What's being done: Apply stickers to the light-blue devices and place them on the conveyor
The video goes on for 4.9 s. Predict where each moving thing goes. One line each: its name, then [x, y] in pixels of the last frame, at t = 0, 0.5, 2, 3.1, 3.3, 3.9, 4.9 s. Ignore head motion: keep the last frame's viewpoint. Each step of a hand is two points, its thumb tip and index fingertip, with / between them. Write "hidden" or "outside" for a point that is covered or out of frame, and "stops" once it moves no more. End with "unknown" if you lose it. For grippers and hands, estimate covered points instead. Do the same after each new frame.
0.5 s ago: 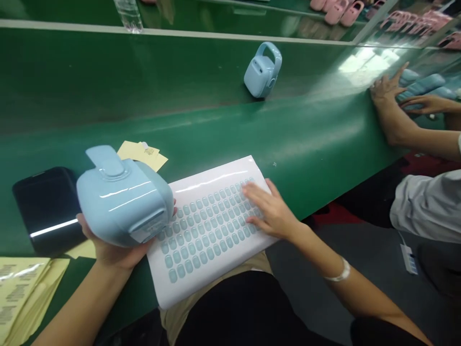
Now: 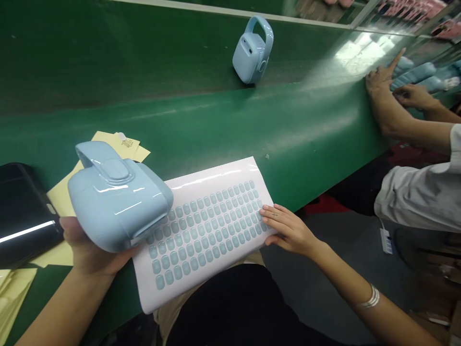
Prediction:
light-blue Mickey device with handle: [120, 199] [129, 200] [156, 230] [149, 244] [149, 243] [144, 231] [114, 105]
left hand: [44, 214]/[110, 175] [64, 218]/[114, 177] [91, 272]/[141, 216] [86, 278]/[139, 202] [83, 276]/[141, 202] [74, 260]/[138, 219] [56, 195]/[116, 181]
right hand: [264, 241]/[259, 219] [267, 228]/[260, 225] [135, 269]/[149, 265] [145, 290]/[117, 162] [136, 293]/[115, 169] [107, 265]/[94, 165] [104, 68]/[111, 87]

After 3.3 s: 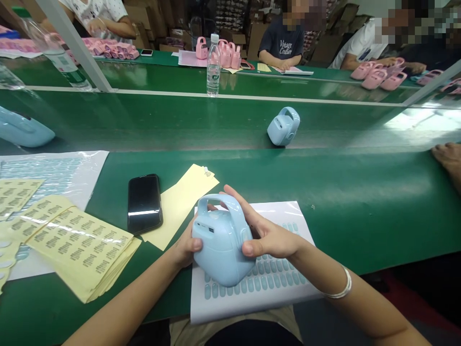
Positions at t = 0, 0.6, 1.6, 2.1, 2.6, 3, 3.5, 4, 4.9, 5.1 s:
light-blue Mickey device with handle: [222, 242] [219, 233] [209, 147] [227, 128] [212, 124] stops
light-blue Mickey device with handle: [283, 128] [283, 128] [283, 128] [283, 128] [285, 135] [222, 211] [207, 207] [207, 204] [242, 204] [238, 202]
blue oval sticker: hidden hidden hidden hidden hidden hidden hidden hidden [284, 236] [248, 212]
left hand: [200, 242]/[220, 211] [196, 231]/[218, 222] [181, 193]/[204, 193] [204, 204]/[210, 203] [212, 216]/[205, 192] [223, 246]/[201, 187] [180, 204]/[209, 188] [191, 226]/[201, 190] [244, 223]/[225, 187] [249, 227]/[222, 187]
right hand: [245, 255]/[225, 186] [229, 234]/[216, 182] [217, 132]/[214, 140] [230, 106]/[232, 108] [271, 128]/[273, 107] [203, 210]/[202, 188] [315, 286]/[305, 272] [317, 280]/[304, 277] [286, 242]/[288, 239] [251, 219]/[251, 221]

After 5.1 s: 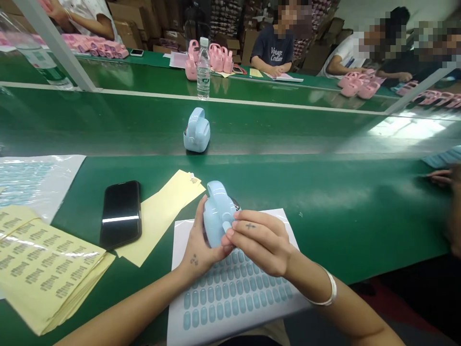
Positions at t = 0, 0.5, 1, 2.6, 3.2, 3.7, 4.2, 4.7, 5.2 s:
light-blue Mickey device with handle: [220, 215] [222, 216] [224, 216] [191, 213] [202, 227] [213, 240] stops
blue oval sticker: [228, 228] [229, 221] [231, 219] hidden hidden hidden hidden hidden hidden
blue oval sticker: hidden hidden hidden hidden hidden [293, 261] [254, 253] [254, 246] [252, 234]
left hand: [232, 241]/[206, 197] [234, 244]/[207, 198] [235, 244]/[207, 198] [159, 205]/[200, 188] [159, 213]/[199, 204] [190, 222]/[210, 220] unknown
right hand: [230, 237]/[231, 238] [229, 229]/[232, 229] [231, 226]/[234, 228] [291, 289]/[290, 287] [294, 299]/[287, 292] [298, 277]/[293, 273] [254, 260]/[260, 264] [257, 255]/[259, 259] [250, 248]/[251, 243]

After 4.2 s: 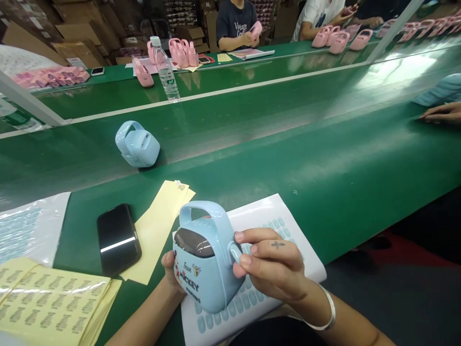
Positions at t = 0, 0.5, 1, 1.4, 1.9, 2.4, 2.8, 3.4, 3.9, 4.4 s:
light-blue Mickey device with handle: [207, 245] [206, 246] [205, 247] [190, 222] [144, 198] [153, 195] [160, 198] [163, 198] [156, 196] [52, 215]
blue oval sticker: [236, 253] [235, 247] [231, 235] hidden hidden hidden hidden hidden hidden hidden
right hand: [238, 260]/[242, 263] [239, 255]/[240, 259] [231, 250]/[231, 244] [227, 225]/[214, 202] [179, 186]/[178, 188] [175, 191]/[179, 191] [149, 203]/[152, 202] [149, 202]/[154, 202] [162, 213]/[159, 215] [167, 232]/[149, 212]

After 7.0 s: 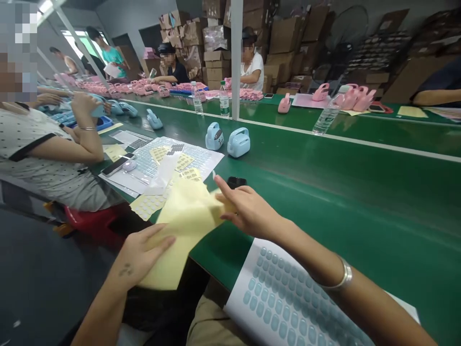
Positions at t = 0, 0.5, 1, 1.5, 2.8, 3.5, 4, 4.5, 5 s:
used yellow backing sheets: [181, 227] outside outside [110, 325] hidden hidden hidden hidden hidden
yellow sheet of small labels: hidden hidden hidden hidden [176, 160] [211, 163] [290, 203] [343, 226] [337, 209]
left hand: [166, 242]/[162, 229] outside unknown
right hand: [223, 213]/[215, 175] [240, 226]/[237, 191] unknown

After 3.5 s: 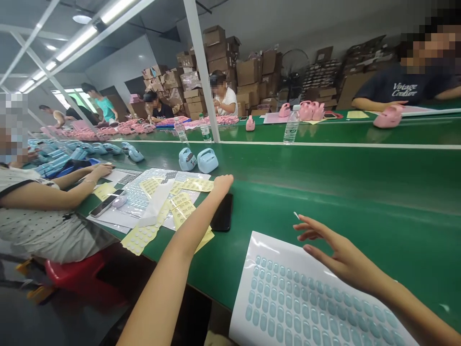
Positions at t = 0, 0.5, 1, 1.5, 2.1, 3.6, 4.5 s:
white sheet of blue oval stickers: [313, 300] [313, 300] [313, 300] [313, 300] [313, 300] [299, 275] [302, 269]
yellow sheet of small labels: [198, 185] [273, 208] [316, 218] [305, 204] [305, 204] [305, 204] [302, 187]
left hand: [234, 187]/[231, 181] [336, 221]/[326, 198] [290, 236]/[289, 221] [274, 225]/[273, 219] [278, 239]/[275, 228] [270, 216]/[270, 208] [269, 213]/[264, 190]
right hand: [306, 242]/[297, 217] [402, 201]/[408, 204] [358, 192]/[358, 195] [282, 199]/[285, 202] [272, 209]/[271, 210] [304, 232]/[301, 218] [326, 205]/[321, 196]

